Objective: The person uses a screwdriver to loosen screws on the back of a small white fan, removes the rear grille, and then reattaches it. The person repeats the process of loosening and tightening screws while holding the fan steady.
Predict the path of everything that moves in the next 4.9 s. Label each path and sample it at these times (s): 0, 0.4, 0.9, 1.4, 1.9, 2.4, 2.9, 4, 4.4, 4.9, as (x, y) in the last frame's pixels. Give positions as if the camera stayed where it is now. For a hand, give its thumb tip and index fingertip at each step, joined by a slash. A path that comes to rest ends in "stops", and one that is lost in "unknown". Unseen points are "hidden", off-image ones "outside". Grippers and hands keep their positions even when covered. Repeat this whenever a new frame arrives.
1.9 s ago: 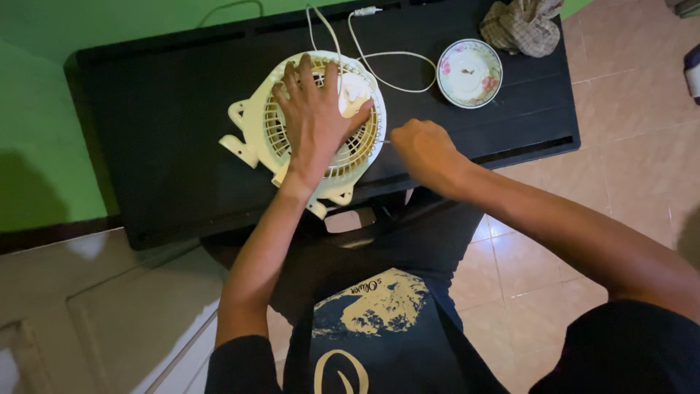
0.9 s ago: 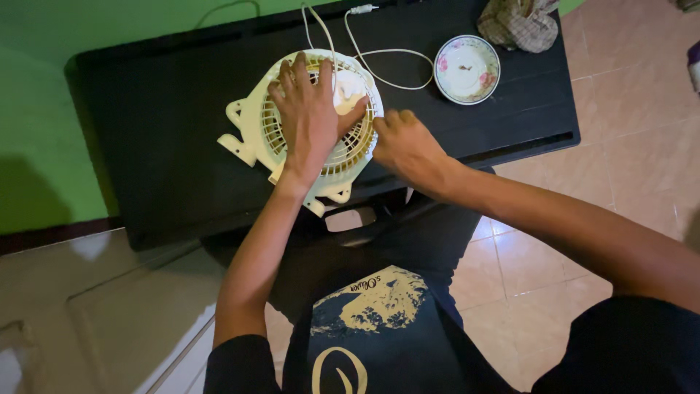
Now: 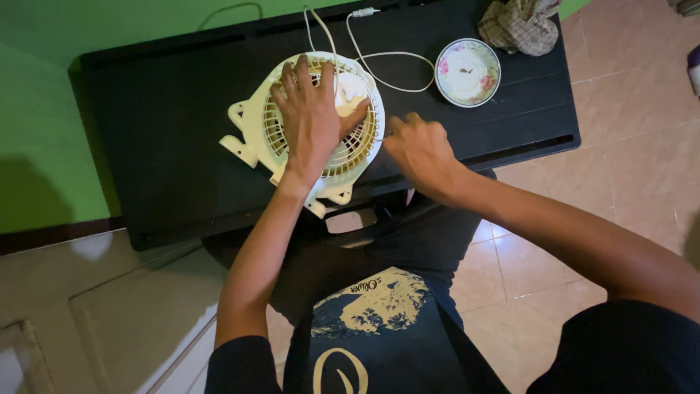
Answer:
screwdriver with brown handle: hidden (391, 138) (393, 138) (393, 138) (391, 136) (391, 139) (390, 137) (390, 139) (393, 138) (406, 147)
right hand: (403, 151)/(402, 149) (408, 149)/(409, 146) (407, 148)/(412, 148) (405, 150)/(409, 150) (412, 148)/(412, 144) (412, 148)/(412, 144) (413, 151)/(412, 146) (408, 153)/(410, 152) (412, 146)/(416, 143) (420, 159)/(414, 149)

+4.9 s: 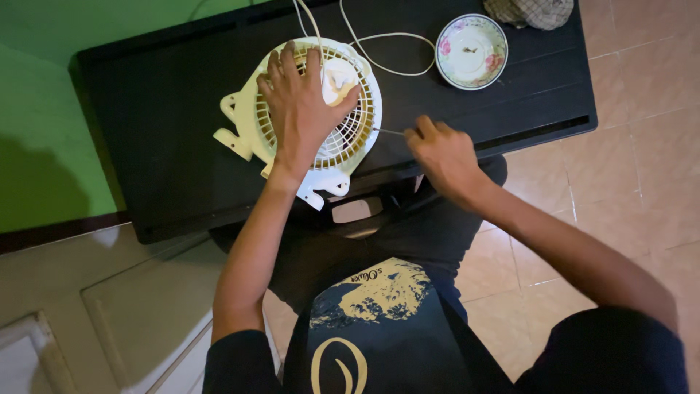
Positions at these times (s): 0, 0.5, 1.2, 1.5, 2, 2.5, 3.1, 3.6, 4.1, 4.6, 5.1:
small white, yellow and blue fan: (307, 117) (314, 113) (325, 113) (328, 103) (287, 74) (209, 93) (281, 67) (282, 59) (278, 47) (261, 31) (291, 30)
screwdriver with brown handle: (407, 135) (435, 119) (411, 110) stops
left hand: (356, 91)/(311, 50) (353, 90)/(308, 49) (348, 82)/(313, 47) (344, 71)/(292, 30) (294, 66)/(301, 24) (155, 154)/(154, 84) (221, 125)/(241, 97) (230, 117)/(246, 99) (222, 90)/(235, 66) (172, 98)/(197, 60) (214, 72)/(237, 62)
right hand: (418, 147)/(412, 137) (448, 132)/(443, 115) (396, 136)/(398, 110) (378, 129)/(378, 96) (335, 95)/(345, 17) (234, 125)/(204, 45) (252, 143)/(219, 114) (271, 142)/(225, 100) (327, 43)/(347, 15) (337, 2)/outside (358, 12)/outside

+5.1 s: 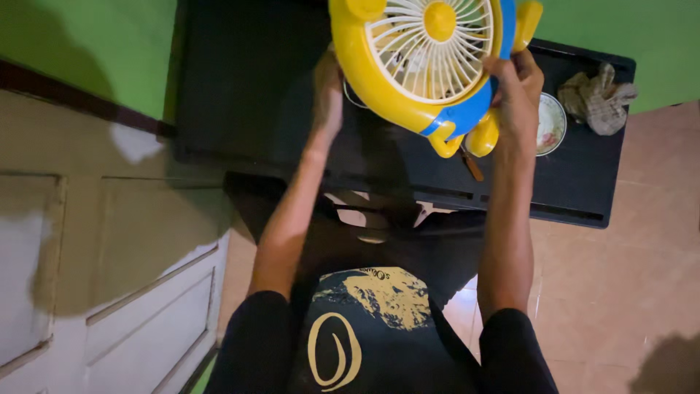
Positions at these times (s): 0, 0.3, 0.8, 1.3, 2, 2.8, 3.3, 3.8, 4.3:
small white, yellow and blue fan: (429, 53) (459, 61) (462, 63) (461, 67) (397, 86) (407, 79) (391, 80) (426, 69) (389, 127)
screwdriver with brown handle: (469, 162) (469, 162) (469, 162) (469, 162) (469, 162) (469, 162) (469, 162) (514, 138) (481, 135)
small metal screw: hidden hidden (350, 99) (355, 97) hidden hidden (547, 133) stops
left hand: (337, 58)/(352, 58) (352, 110)/(345, 95) (350, 102)/(352, 94) (357, 96)/(354, 90) (358, 129)/(355, 110) (377, 62)/(355, 26) (367, 40)/(360, 29) (387, 108)/(376, 53) (350, 182)/(359, 182)
right hand: (493, 62)/(494, 46) (512, 79)/(505, 81) (508, 89)/(486, 83) (510, 85)/(490, 76) (440, 104)/(462, 81) (547, 127)/(548, 125) (473, 158)/(489, 142) (529, 139)/(504, 137) (468, 143)/(466, 134)

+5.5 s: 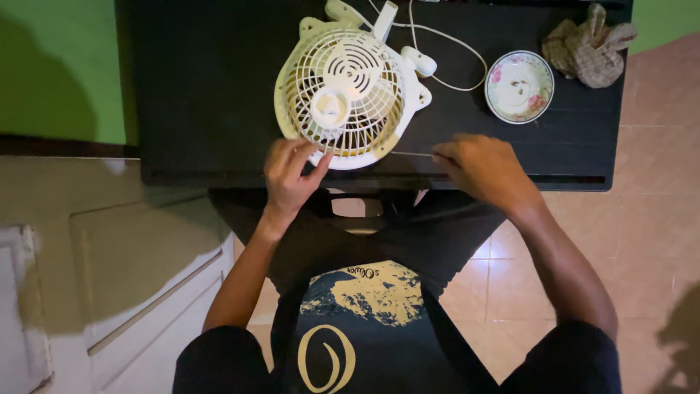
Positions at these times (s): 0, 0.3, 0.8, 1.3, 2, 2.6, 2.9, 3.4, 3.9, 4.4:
small white, yellow and blue fan: (346, 96) (343, 95) (348, 87) stops
screwdriver with brown handle: (434, 155) (424, 150) (412, 145) hidden hidden hidden hidden hidden hidden hidden
left hand: (338, 152)/(321, 137) (388, 116)/(356, 50) (395, 119)/(369, 63) (395, 120)/(366, 64) (392, 118)/(371, 66) (395, 117)/(372, 65) (388, 116)/(372, 70) (378, 110)/(371, 69) stops
right hand: (438, 160)/(438, 152) (429, 154)/(426, 145) (418, 149)/(424, 150) (413, 157)/(393, 140) (409, 155)/(401, 149) (400, 156)/(380, 150) (398, 166)/(398, 166) (400, 155)/(401, 153) (408, 168)/(404, 154) (393, 172)/(397, 168)

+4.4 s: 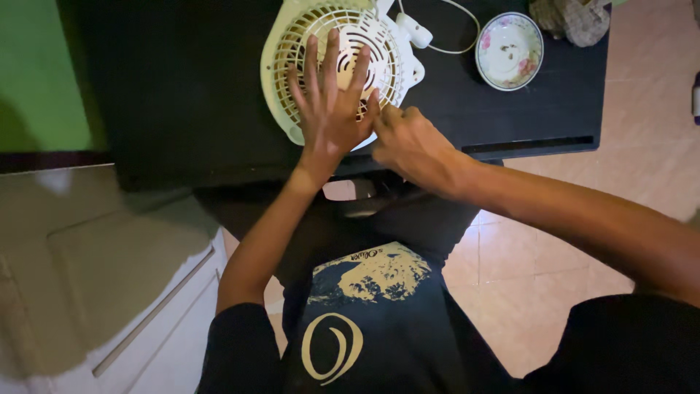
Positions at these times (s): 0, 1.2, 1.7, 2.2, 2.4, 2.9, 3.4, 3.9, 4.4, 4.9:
right hand: (394, 154)/(398, 150) (402, 150)/(409, 148) (396, 137)/(398, 132) (413, 139)/(410, 133) (405, 140)/(405, 132) (404, 137)/(406, 136) (392, 150)/(395, 144) (398, 135)/(393, 119) (402, 136)/(402, 131) (388, 142)/(391, 135)

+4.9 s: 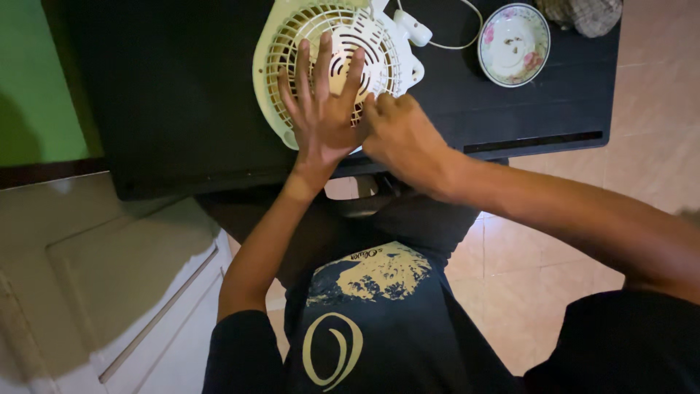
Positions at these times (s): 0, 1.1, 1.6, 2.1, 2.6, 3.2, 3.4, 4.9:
right hand: (385, 145)/(388, 137) (395, 134)/(396, 132) (391, 144)/(392, 134) (397, 148)/(400, 143) (389, 146)/(395, 143) (393, 143)/(398, 137) (392, 151)/(396, 145) (397, 135)/(403, 129)

